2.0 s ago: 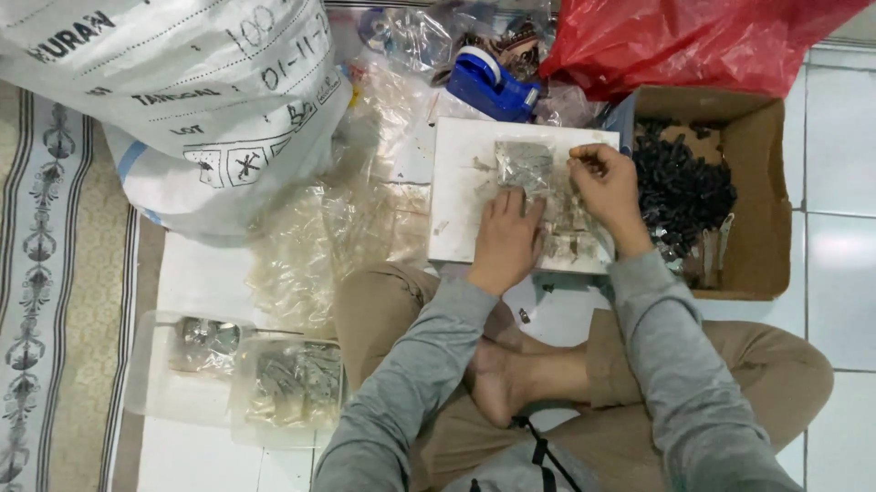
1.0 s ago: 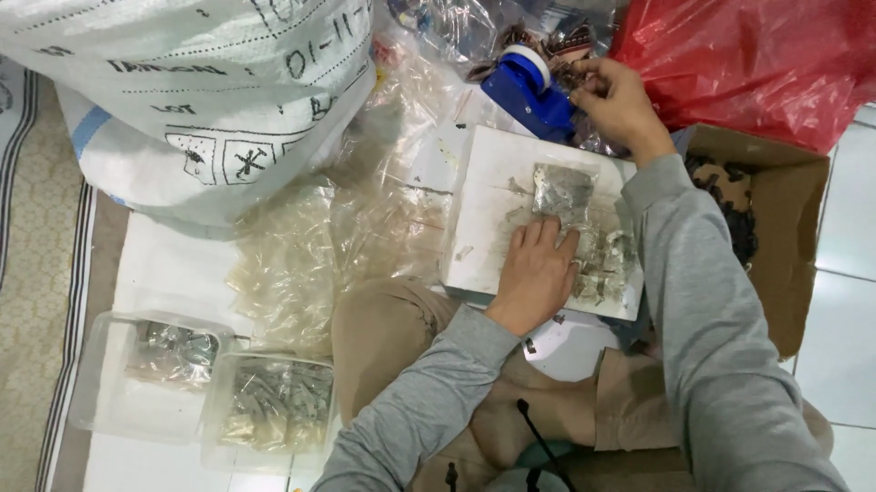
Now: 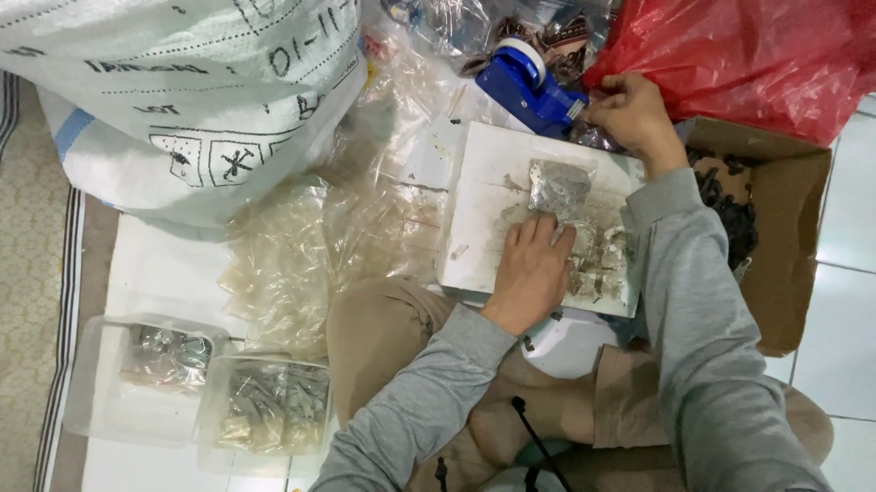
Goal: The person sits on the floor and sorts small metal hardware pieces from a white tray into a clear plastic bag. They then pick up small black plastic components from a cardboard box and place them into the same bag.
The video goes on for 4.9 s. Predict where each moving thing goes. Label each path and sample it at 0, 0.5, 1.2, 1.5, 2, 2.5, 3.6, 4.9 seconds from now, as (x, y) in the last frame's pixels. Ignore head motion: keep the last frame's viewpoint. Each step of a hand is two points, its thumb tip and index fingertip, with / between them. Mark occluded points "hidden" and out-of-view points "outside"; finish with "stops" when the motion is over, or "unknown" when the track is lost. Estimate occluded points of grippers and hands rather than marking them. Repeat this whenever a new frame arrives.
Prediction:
small clear plastic bag of metal pieces: (558, 193) (559, 192) (555, 201) (554, 198) (554, 197) (563, 206) (587, 276) (614, 285)
left hand: (566, 260)/(571, 227) (561, 261)/(570, 235) (554, 270)/(559, 248) (548, 277)/(557, 251) (545, 282)/(553, 263) (559, 261)/(568, 243) (545, 247)/(539, 235) (567, 290)/(577, 248)
right hand: (586, 118)/(602, 83) (588, 109)/(603, 81) (599, 198)/(629, 170) (566, 213)/(598, 190) (566, 211)/(598, 194) (576, 233)/(611, 221) (604, 287)/(627, 257) (630, 285)/(648, 245)

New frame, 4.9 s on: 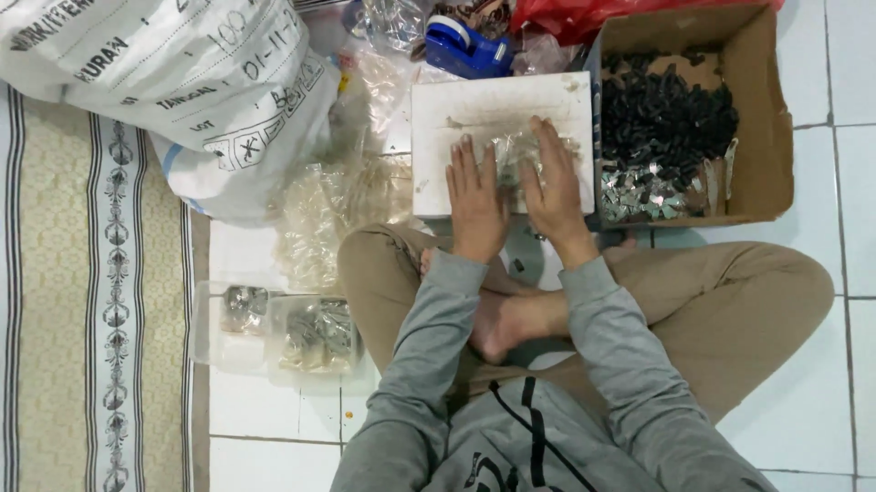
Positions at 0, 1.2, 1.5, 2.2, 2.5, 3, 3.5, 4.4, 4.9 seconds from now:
small clear plastic bag of metal pieces: (513, 161) (506, 151) (459, 190) (305, 324) (325, 320) (316, 320) stops
left hand: (502, 189)/(489, 145) (482, 176)/(478, 164) (421, 215)/(410, 197) (313, 365)/(289, 350) (338, 350)/(303, 347) (333, 346)/(296, 339) (434, 224)/(405, 212) (628, 100)/(635, 93) (631, 100)/(627, 105)
right hand: (527, 158)/(530, 121) (515, 158)/(515, 157) (453, 180)/(452, 179) (309, 361)/(295, 349) (331, 361)/(319, 346) (342, 357)/(330, 343) (594, 203)/(589, 188) (655, 134)/(657, 125) (668, 129)/(666, 121)

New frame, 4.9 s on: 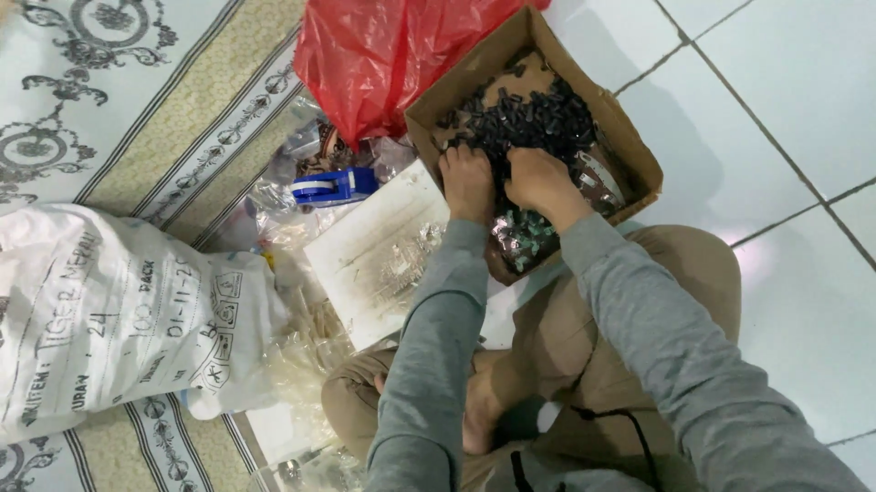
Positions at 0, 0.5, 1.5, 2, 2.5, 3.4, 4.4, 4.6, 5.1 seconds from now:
small black plastic component: hidden hidden (444, 238) (421, 264) (421, 259) (425, 269) (425, 259) stops
left hand: (475, 159)/(477, 163) (494, 173)/(495, 167) (437, 261)/(442, 256) (388, 291)/(393, 280) (393, 285)/(396, 274) (401, 289)/(404, 278) (395, 281)/(398, 271) stops
right hand: (510, 177)/(513, 161) (504, 159)/(506, 160) (443, 245)/(438, 239) (413, 274)/(406, 263) (409, 270)/(403, 262) (413, 285)/(405, 279) (405, 276)/(405, 272) (411, 271)/(411, 270) (424, 274)/(423, 275)

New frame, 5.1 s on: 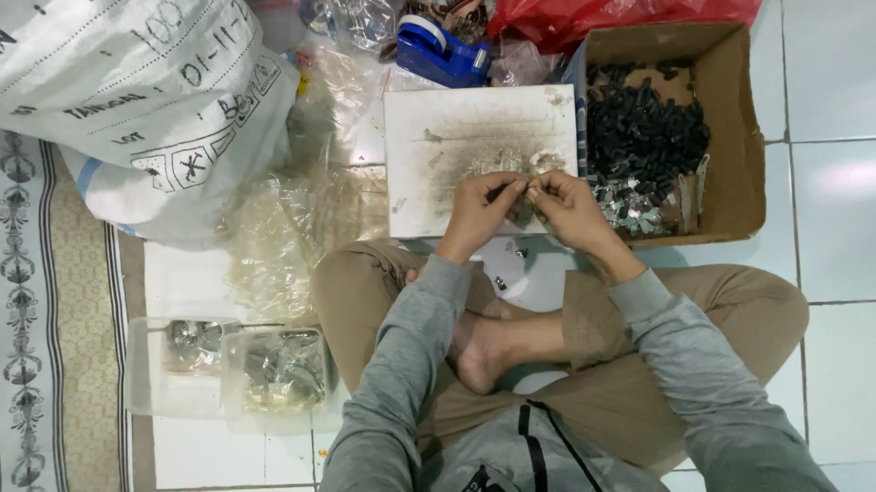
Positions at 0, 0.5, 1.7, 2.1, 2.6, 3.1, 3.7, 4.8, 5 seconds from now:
small black plastic component: (528, 182) (524, 169) (561, 110) stops
left hand: (522, 180)/(527, 177) (516, 171)/(523, 162) (558, 139)/(554, 102) (559, 141)/(552, 103) (557, 149)/(551, 121) (635, 187)/(632, 175) (622, 199)/(615, 185) (643, 173)/(649, 158) (633, 171)/(642, 157)
right hand: (529, 191)/(528, 191) (530, 177)/(525, 174) (564, 107)/(566, 99) (564, 109)/(568, 96) (588, 123)/(604, 85) (653, 165)/(650, 155) (634, 157)/(631, 165) (652, 157)/(651, 176) (648, 162)/(646, 178)

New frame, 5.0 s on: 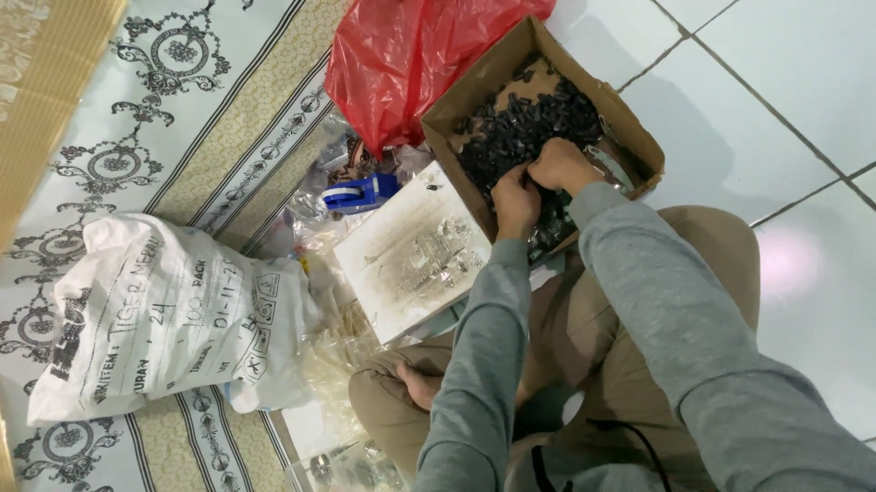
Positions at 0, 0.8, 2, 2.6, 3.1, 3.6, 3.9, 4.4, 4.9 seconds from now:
small black plastic component: hidden hidden hidden hidden (512, 144) (433, 225) (431, 231) (429, 231) (429, 222)
left hand: (526, 181)/(531, 162) (497, 183)/(506, 171) (523, 157)/(527, 152) (520, 158)/(525, 158) (456, 191)/(459, 180) (394, 253)/(397, 243) (396, 250)/(399, 242) (394, 245)/(396, 236) (395, 237)/(399, 227)
right hand: (537, 163)/(543, 177) (556, 178)/(566, 184) (529, 158)/(532, 163) (537, 149)/(542, 163) (500, 145)/(501, 142) (412, 233)/(410, 232) (408, 235)/(407, 235) (411, 236)/(409, 239) (401, 235)/(400, 226)

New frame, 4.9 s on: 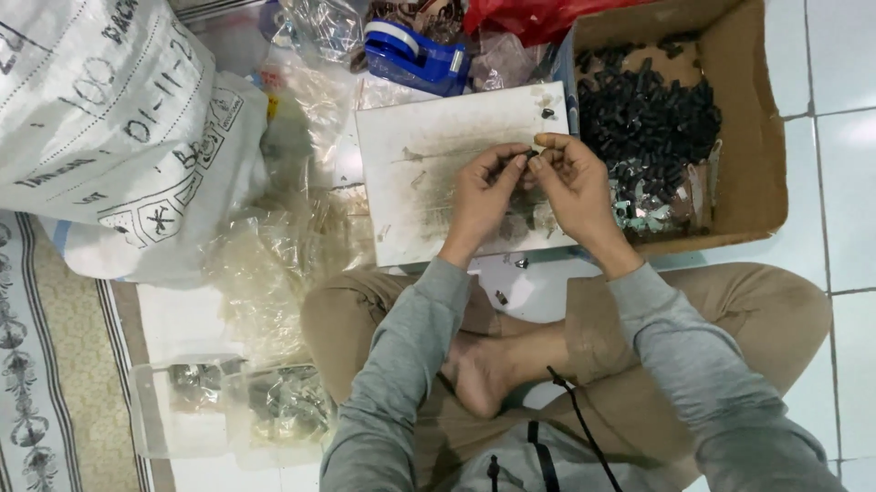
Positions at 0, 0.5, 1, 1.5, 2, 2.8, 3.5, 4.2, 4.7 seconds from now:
small black plastic component: (531, 154) (550, 111) stops
left hand: (519, 155)/(527, 146) (524, 153)/(508, 104) (529, 155)/(522, 108) (530, 157)/(522, 112) (553, 178)/(560, 152) (647, 126)/(647, 134) (651, 131)/(654, 128) (652, 135)/(648, 132) (527, 196)/(520, 183)
right hand: (534, 158)/(535, 145) (533, 111)/(537, 101) (533, 111)/(539, 108) (529, 115)/(539, 98) (674, 140)/(688, 120) (679, 147)/(670, 136) (667, 126)/(657, 133) (701, 129)/(694, 141) (640, 161)/(630, 161)

